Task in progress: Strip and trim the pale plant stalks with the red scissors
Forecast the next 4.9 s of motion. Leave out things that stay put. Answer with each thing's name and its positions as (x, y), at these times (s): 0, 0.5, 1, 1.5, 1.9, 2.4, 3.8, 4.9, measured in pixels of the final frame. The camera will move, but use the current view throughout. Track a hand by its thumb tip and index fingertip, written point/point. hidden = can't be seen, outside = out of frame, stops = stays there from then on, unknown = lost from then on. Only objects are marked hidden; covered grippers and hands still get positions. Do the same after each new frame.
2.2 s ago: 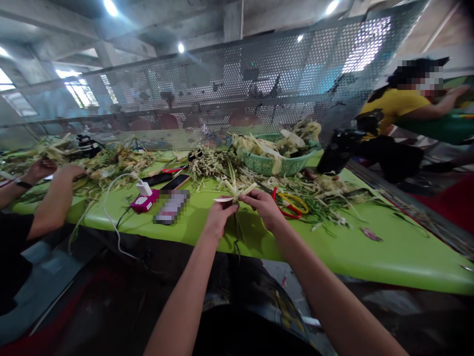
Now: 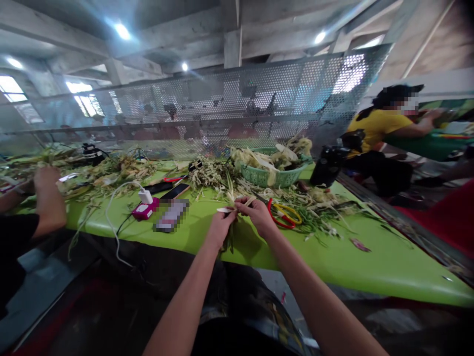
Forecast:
left hand: (239, 211)/(239, 213) (227, 205)/(226, 207) (235, 215)/(234, 214) (232, 209)/(230, 208) (230, 207)/(228, 205) (233, 208)/(230, 206) (242, 215)/(241, 214) (236, 212)/(233, 216)
right hand: (236, 204)/(237, 204) (230, 216)/(235, 217) (231, 215)/(227, 211) (235, 209)/(232, 208) (236, 211)/(231, 208) (235, 209)/(235, 211) (236, 206)/(241, 207) (233, 210)/(232, 211)

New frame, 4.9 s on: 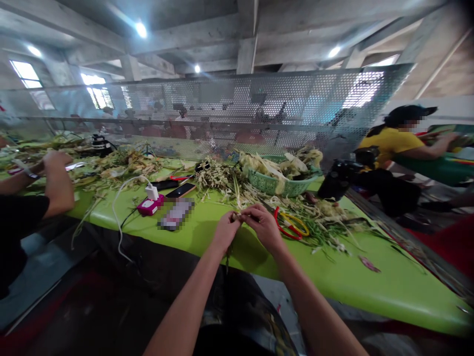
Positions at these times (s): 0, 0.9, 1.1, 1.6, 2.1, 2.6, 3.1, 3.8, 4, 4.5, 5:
left hand: (244, 218)/(240, 222) (244, 225)/(242, 226) (248, 230)/(246, 229) (248, 230)/(246, 231) (247, 228)/(244, 227) (249, 229)/(245, 228) (247, 231)/(244, 232) (243, 220)/(244, 217) (245, 218)/(246, 218) stops
right hand: (241, 215)/(240, 216) (242, 219)/(245, 220) (245, 224)/(248, 225) (247, 223)/(245, 224) (246, 222)/(241, 222) (248, 222)/(241, 223) (247, 224)/(241, 228) (252, 218)/(246, 219) (254, 218)/(247, 219) (254, 219)/(248, 223) (251, 220)/(248, 214)

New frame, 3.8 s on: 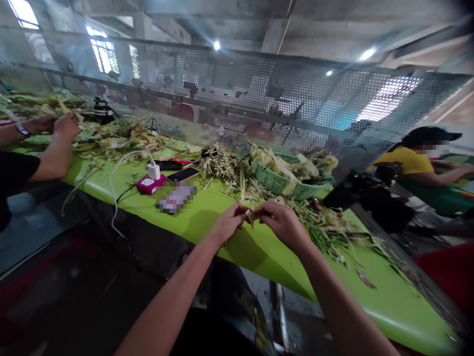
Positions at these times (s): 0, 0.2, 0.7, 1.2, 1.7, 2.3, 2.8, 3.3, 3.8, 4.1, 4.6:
left hand: (249, 216)/(250, 213) (252, 214)/(252, 214) (256, 217)/(253, 216) (254, 216)/(251, 215) (249, 212)/(248, 210) (251, 216)/(252, 216) (255, 218)/(258, 224) (250, 210)/(252, 216) (246, 208)/(249, 213) (255, 215)/(259, 215) (257, 220)/(259, 224)
right hand: (260, 216)/(252, 215) (261, 216)/(254, 215) (261, 217)/(254, 219) (257, 217)/(255, 210) (258, 215)/(258, 213) (255, 215)/(257, 216) (258, 216)/(256, 215) (256, 216)/(256, 220) (262, 217)/(263, 222) (263, 213)/(262, 218) (265, 212)/(263, 210)

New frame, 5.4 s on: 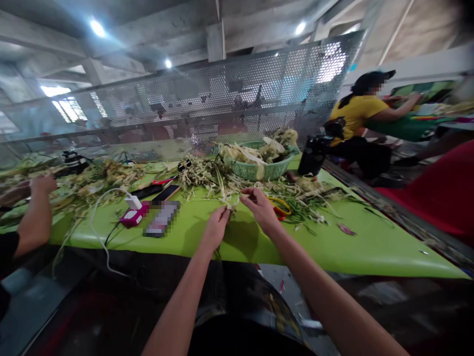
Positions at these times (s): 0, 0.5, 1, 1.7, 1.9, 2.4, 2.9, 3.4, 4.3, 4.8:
left hand: (231, 211)/(235, 215) (226, 208)/(229, 212) (227, 209)/(231, 210) (237, 214)/(242, 219) (236, 213)/(241, 219) (242, 218)/(246, 216) (226, 207)/(231, 205) (224, 206)/(224, 208) (238, 217)/(241, 216) (226, 206)/(228, 212)
right hand: (240, 197)/(242, 196) (233, 209)/(237, 215) (235, 207)/(237, 213) (237, 204)/(243, 209) (239, 202)/(242, 205) (233, 209)/(236, 210) (235, 204)/(237, 209) (232, 209)/(236, 213) (234, 206)/(235, 206) (235, 208)/(234, 204)

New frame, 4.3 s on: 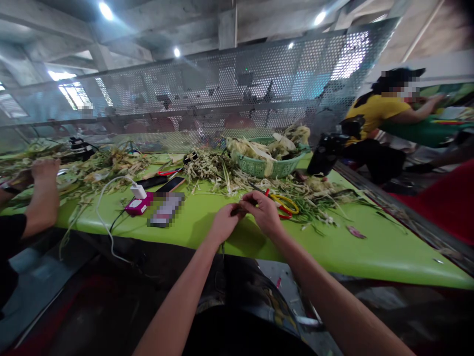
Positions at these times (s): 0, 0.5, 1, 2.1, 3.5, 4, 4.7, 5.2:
left hand: (245, 212)/(247, 211) (233, 201)/(235, 206) (231, 200)/(234, 203) (239, 205)/(240, 206) (235, 205)/(237, 204) (234, 205)/(238, 205) (240, 207)/(238, 206) (235, 203)/(233, 203)
right hand: (241, 201)/(242, 201) (243, 203)/(242, 199) (240, 205)/(236, 205) (240, 203)/(243, 207) (241, 209)/(243, 205) (247, 209)/(245, 203) (243, 201)/(246, 206) (243, 209)/(238, 207)

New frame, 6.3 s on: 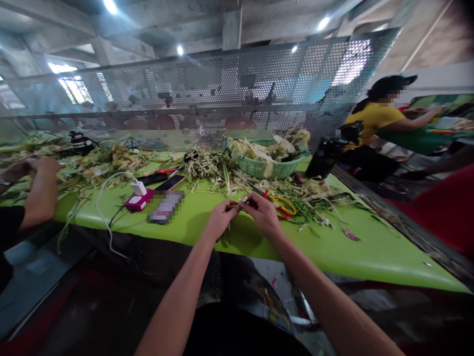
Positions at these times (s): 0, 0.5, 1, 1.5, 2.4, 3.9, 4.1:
bunch of pale green plant stalks: (240, 205) (242, 205) (246, 206) (248, 203) (240, 196) (244, 190) (243, 181)
left hand: (241, 207)/(241, 206) (245, 212)/(240, 209) (242, 213)/(244, 216) (229, 240)/(233, 236) (240, 190)/(236, 192) (248, 189)/(247, 191) (246, 178)/(245, 180)
right hand: (242, 203)/(244, 204) (250, 196)/(254, 200) (257, 192)/(260, 195) (261, 192)/(263, 195) (250, 198)/(249, 200) (246, 178)/(249, 181) (247, 169)/(247, 171)

